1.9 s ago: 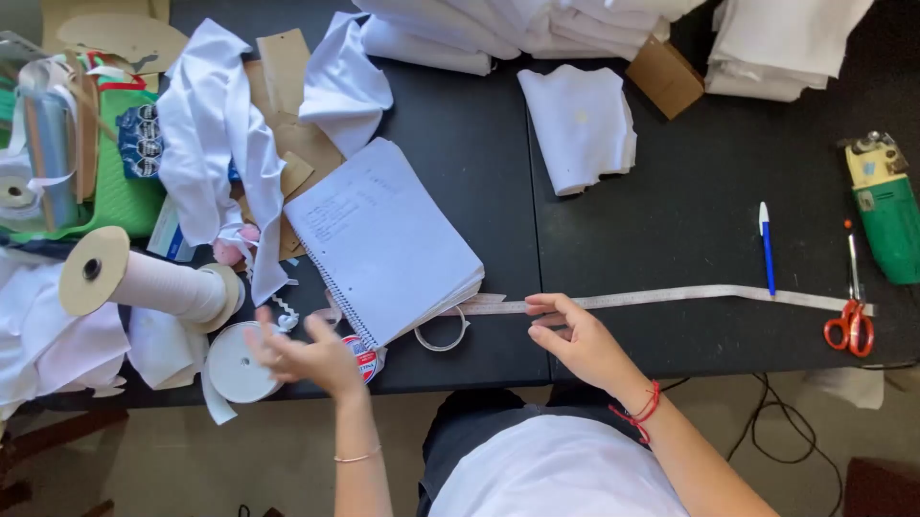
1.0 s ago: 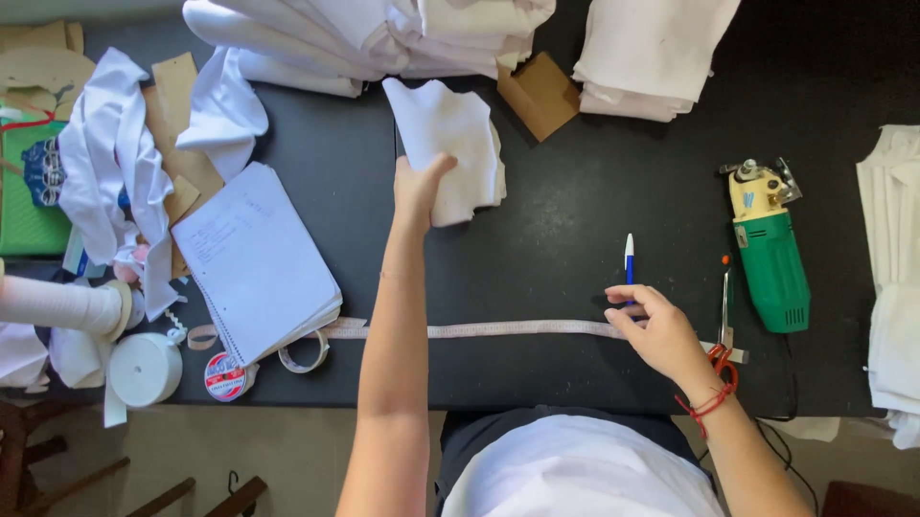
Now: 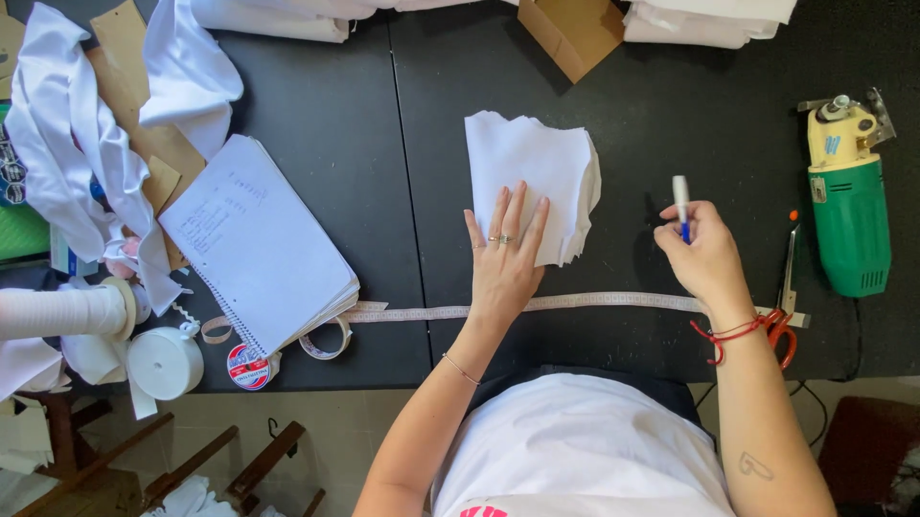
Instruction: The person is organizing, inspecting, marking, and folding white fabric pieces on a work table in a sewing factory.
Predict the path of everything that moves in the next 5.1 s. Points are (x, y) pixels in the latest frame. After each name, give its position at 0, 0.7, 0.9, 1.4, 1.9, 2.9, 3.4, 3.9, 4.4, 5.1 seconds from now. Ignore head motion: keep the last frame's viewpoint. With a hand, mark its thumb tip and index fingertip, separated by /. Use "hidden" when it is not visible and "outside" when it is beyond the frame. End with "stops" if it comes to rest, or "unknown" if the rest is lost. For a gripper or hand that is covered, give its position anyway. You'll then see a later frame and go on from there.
folded white fabric stack with yellow mark: (532, 187) (478, 197) (522, 190) (500, 177) stops
blue pen with white cap: (684, 223) (670, 213) (676, 202) (692, 184) (689, 178) (701, 188) (707, 193) stops
stack of white fabric pieces with narrow straps: hidden hidden hidden outside outside (637, 247) (605, 326) (594, 313) (607, 328) (611, 328)
left hand: (526, 252)/(548, 197) (412, 245)/(403, 247) (557, 266)/(527, 248) outside outside (535, 223)/(533, 223) (507, 256)/(556, 285) (588, 327)/(622, 240) (590, 339)/(626, 253) (592, 334)/(626, 255)
right hand: (664, 233)/(671, 217) (648, 213)/(638, 210) (655, 203)/(643, 201) (696, 205)/(696, 167) (702, 206)/(695, 169) (681, 236)/(674, 201) (656, 353)/(625, 295) (659, 339)/(648, 328) (663, 346)/(651, 334) (664, 347)/(643, 329)

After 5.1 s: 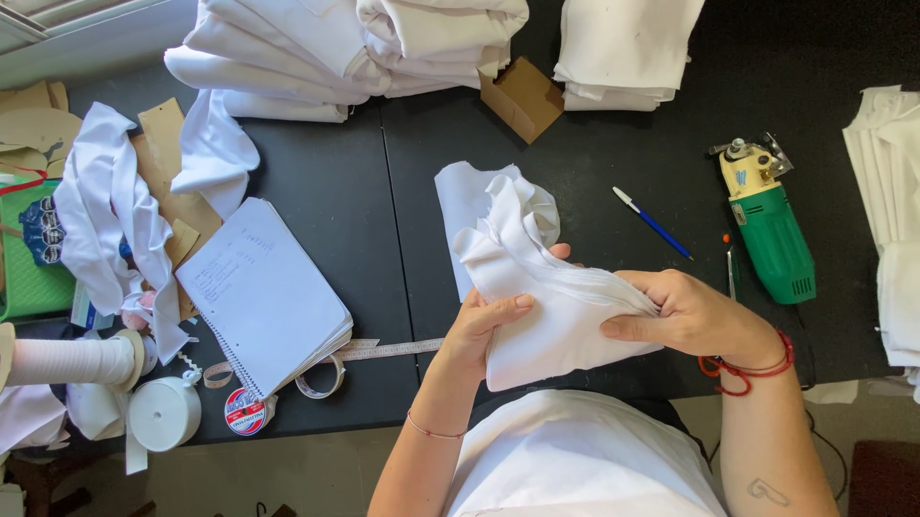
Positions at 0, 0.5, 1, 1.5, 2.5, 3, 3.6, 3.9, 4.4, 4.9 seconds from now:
stack of white fabric pieces with narrow straps: (546, 297) (546, 300) (555, 300) (576, 303) (371, 360) (355, 327) (357, 312) stops
left hand: (531, 302)/(561, 250) (532, 302)/(561, 252) (542, 297)/(548, 245) (552, 296)/(552, 238) (324, 323)/(305, 284) (298, 300)/(249, 289) (452, 356)/(431, 346) (444, 354)/(430, 349) (442, 353)/(428, 348) (400, 345)/(398, 340)
right hand: (606, 330)/(592, 321) (606, 331)/(594, 321) (600, 329)/(587, 318) (611, 336)/(596, 321) (447, 376)/(440, 356) (447, 341)/(452, 320) (459, 339)/(455, 328) (458, 336)/(451, 328) (457, 339)/(450, 330) (469, 331)/(457, 317)

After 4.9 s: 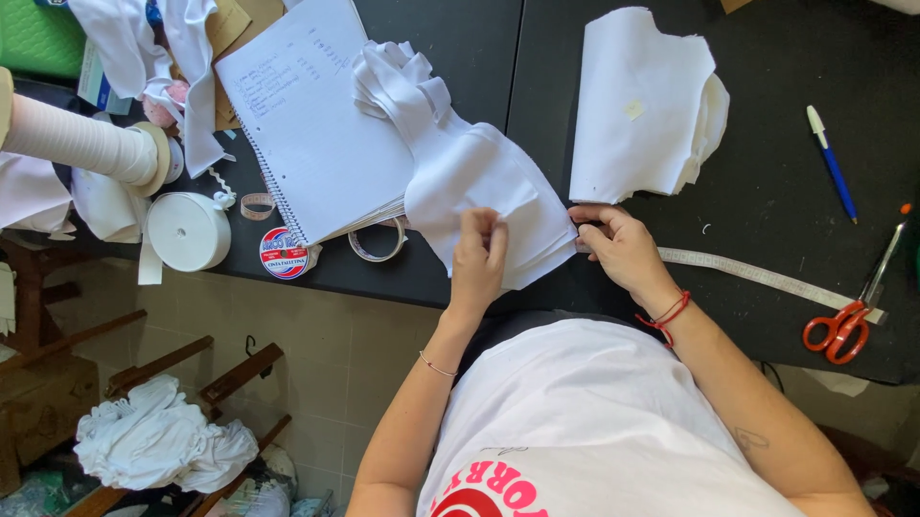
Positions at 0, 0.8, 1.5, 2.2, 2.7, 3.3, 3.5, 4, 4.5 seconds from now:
left hand: (499, 226)/(496, 220) (544, 244)/(531, 234) (536, 239)/(526, 238) (542, 245)/(529, 239) (539, 243)/(527, 226) (526, 229)/(516, 229) (528, 232)/(518, 230) (533, 238)/(519, 226) (518, 230)/(528, 227)
right hand: (582, 231)/(570, 211) (570, 235)/(567, 212) (566, 217)/(562, 210) (561, 214)/(554, 214) (564, 212)/(560, 211) (565, 225)/(566, 207) (563, 225)/(568, 209) (558, 215)/(559, 213) (570, 223)/(566, 207)

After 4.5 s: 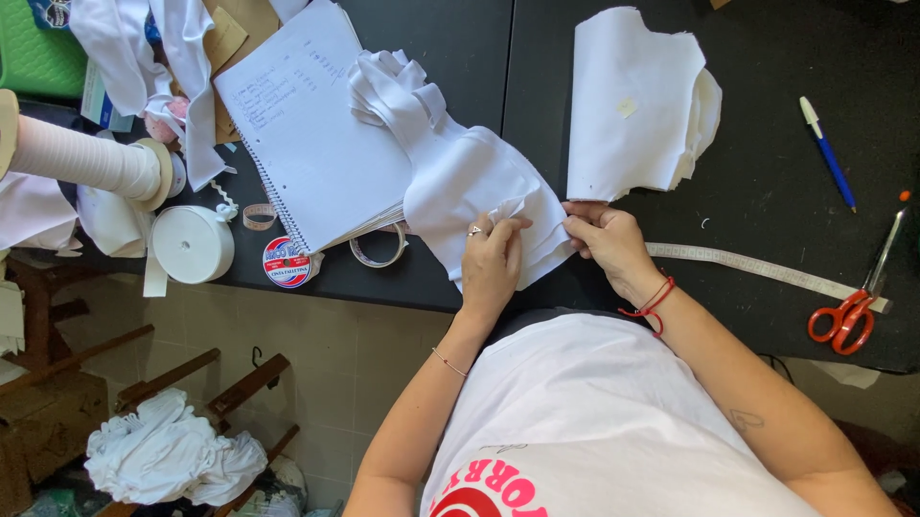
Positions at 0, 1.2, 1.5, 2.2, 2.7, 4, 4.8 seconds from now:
left hand: (515, 231)/(525, 228) (550, 235)/(528, 223) (514, 213)/(505, 212) (503, 225)/(495, 211) (563, 279)/(533, 234) (546, 235)/(535, 231) (524, 229)/(522, 225)
right hand: (566, 223)/(562, 207) (546, 220)/(545, 213) (558, 215)/(554, 212) (575, 217)/(563, 209) (569, 231)/(562, 224) stops

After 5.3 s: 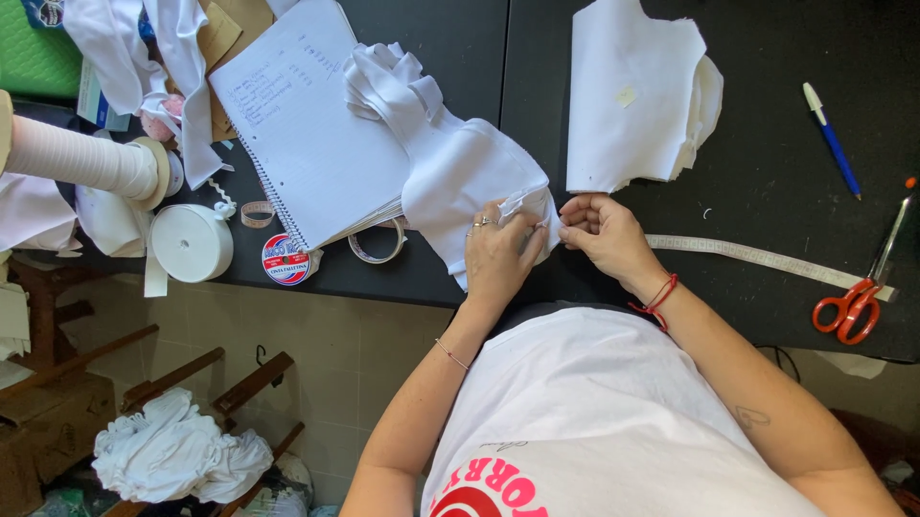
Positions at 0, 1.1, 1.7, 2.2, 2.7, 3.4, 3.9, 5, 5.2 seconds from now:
stack of white fabric pieces with narrow straps: (460, 167) (460, 165) (459, 167) (472, 192) (450, 244) (233, 51) (213, 38) stops
left hand: (546, 229)/(534, 222) (551, 236)/(533, 227) (532, 234)/(526, 234) (470, 223)/(467, 224) (285, 251)/(394, 181) (173, 57)/(166, 54) (315, 77)/(272, 68) outside outside
right hand: (561, 232)/(563, 210) (560, 224)/(570, 209) (569, 189)/(560, 204) (513, 224)/(519, 211) (510, 251)/(440, 187) (496, 189)/(486, 172) (561, 207)/(546, 188) outside outside

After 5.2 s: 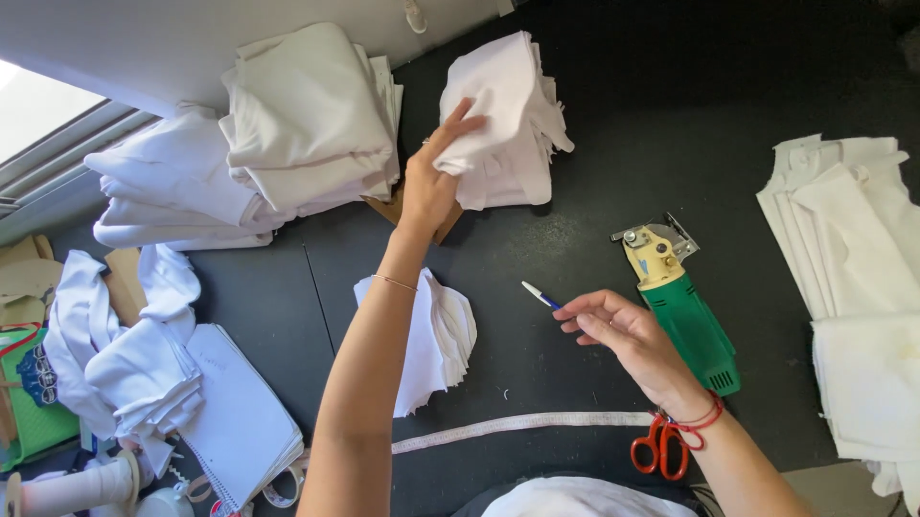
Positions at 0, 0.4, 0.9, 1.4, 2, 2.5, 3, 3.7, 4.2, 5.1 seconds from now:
stack of rounded white fabric pieces: (493, 101) (461, 101) (444, 93) (523, 286) (477, 496) outside (455, 498) outside (450, 270) (476, 162)
left hand: (457, 164)/(484, 127) (436, 137)/(437, 111) (419, 111)/(424, 97) (483, 304)/(538, 283) (395, 439)/(403, 403) (405, 496)/(408, 446) outside outside (327, 382)/(312, 307) (385, 359)/(377, 353)
right hand: (580, 317)/(562, 315) (594, 311)/(575, 309) (596, 320)/(579, 316) (663, 286)/(546, 271) (554, 411)/(526, 387) (532, 443)/(508, 399) (520, 440)/(505, 382) outside (479, 287)/(503, 230) (450, 355)/(464, 327)

